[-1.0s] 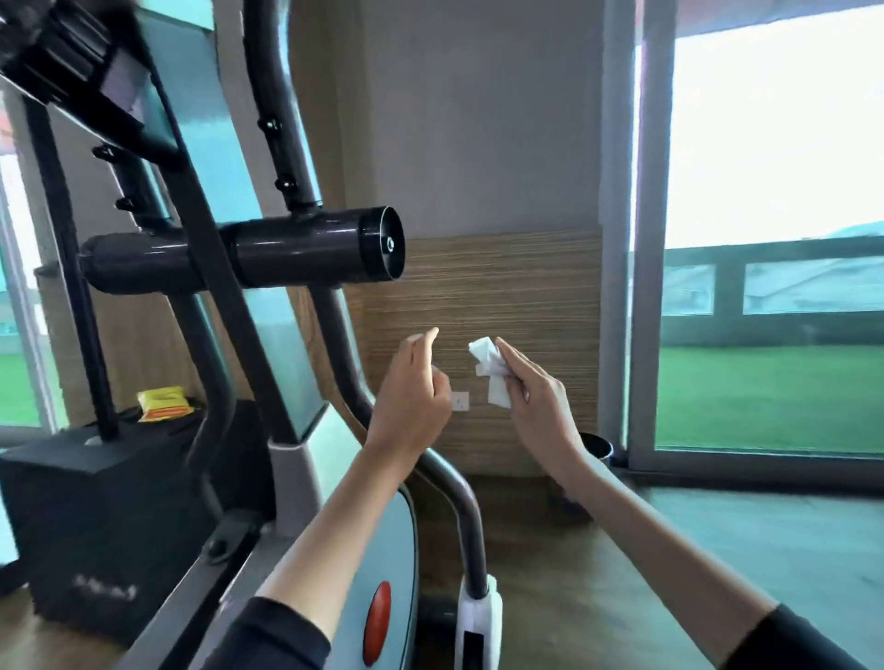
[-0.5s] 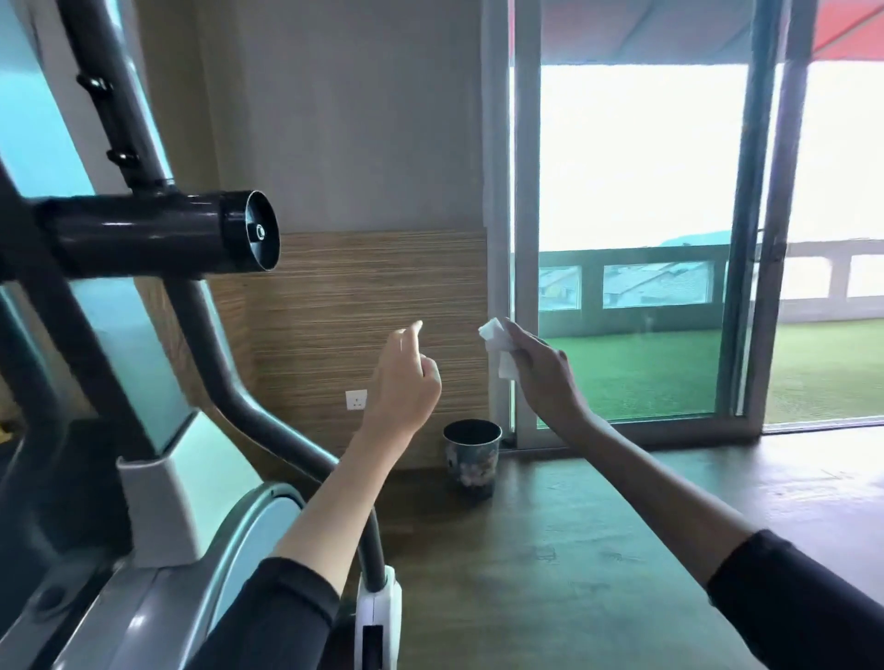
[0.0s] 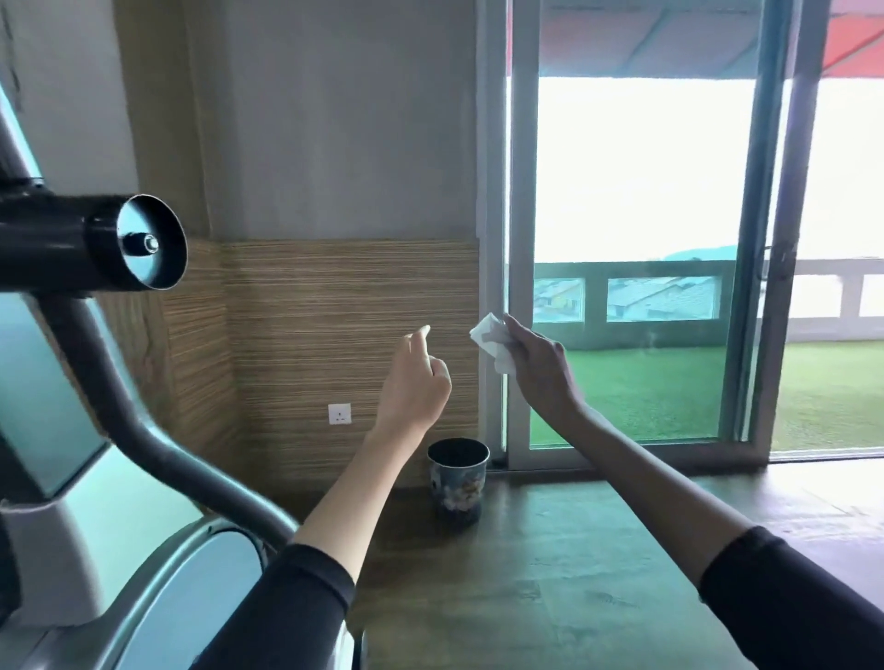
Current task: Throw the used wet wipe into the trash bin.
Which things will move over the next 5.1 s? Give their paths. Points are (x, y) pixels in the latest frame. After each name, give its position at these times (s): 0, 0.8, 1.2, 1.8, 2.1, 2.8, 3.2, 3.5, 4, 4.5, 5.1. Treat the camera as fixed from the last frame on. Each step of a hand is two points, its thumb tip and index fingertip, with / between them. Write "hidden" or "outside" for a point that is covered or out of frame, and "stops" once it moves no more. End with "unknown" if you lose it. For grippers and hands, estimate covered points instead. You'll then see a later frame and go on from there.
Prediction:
crumpled white wet wipe: (493, 340) (530, 219) (543, 137) (551, 72) (547, 65) (491, 105) (467, 134) (463, 159) (452, 195) (440, 233) (438, 291)
left hand: (431, 355)/(427, 317) (487, 214)/(479, 197) (503, 135)/(492, 124) (518, 58)/(504, 55) (509, 43)/(497, 43) (452, 102)/(448, 99) (436, 134)/(432, 131) (433, 160)/(429, 157) (427, 196)/(423, 193) (412, 235)/(409, 233) (407, 289)/(403, 289)
right hand: (511, 341)/(501, 312) (543, 218)/(532, 203) (556, 134)/(546, 123) (563, 63)/(551, 60) (561, 55)/(550, 55) (498, 97)/(494, 96) (473, 126)/(471, 125) (469, 155)/(465, 150) (458, 191)/(455, 189) (445, 229)/(444, 228) (442, 287)/(439, 288)

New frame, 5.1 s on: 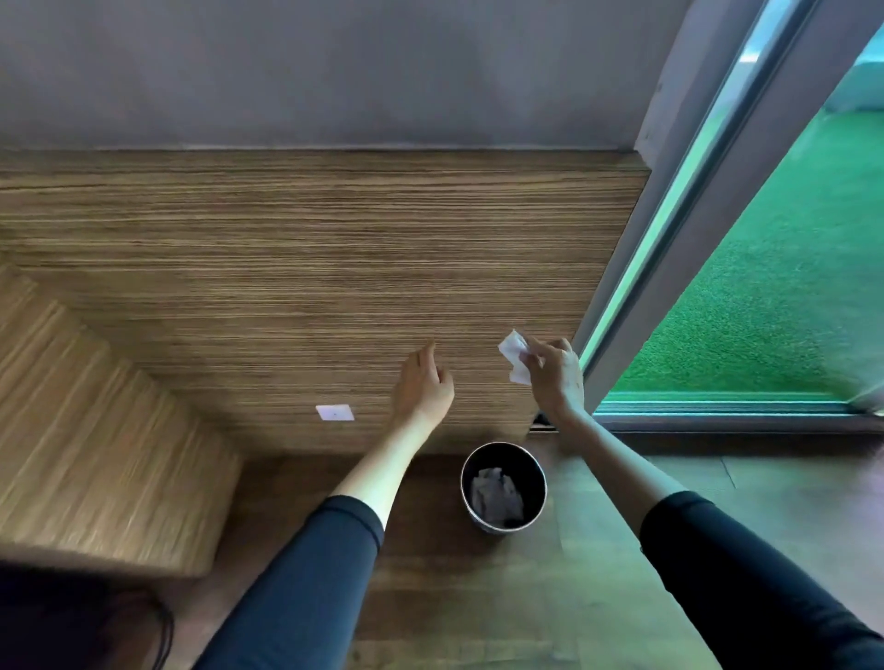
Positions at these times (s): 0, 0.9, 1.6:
crumpled white wet wipe: (515, 355) (506, 447) (504, 468)
left hand: (441, 367)/(431, 340) (435, 448)/(430, 431) (443, 464)/(438, 451)
right hand: (525, 351)/(518, 338) (519, 449)/(518, 443) (522, 470)/(515, 468)

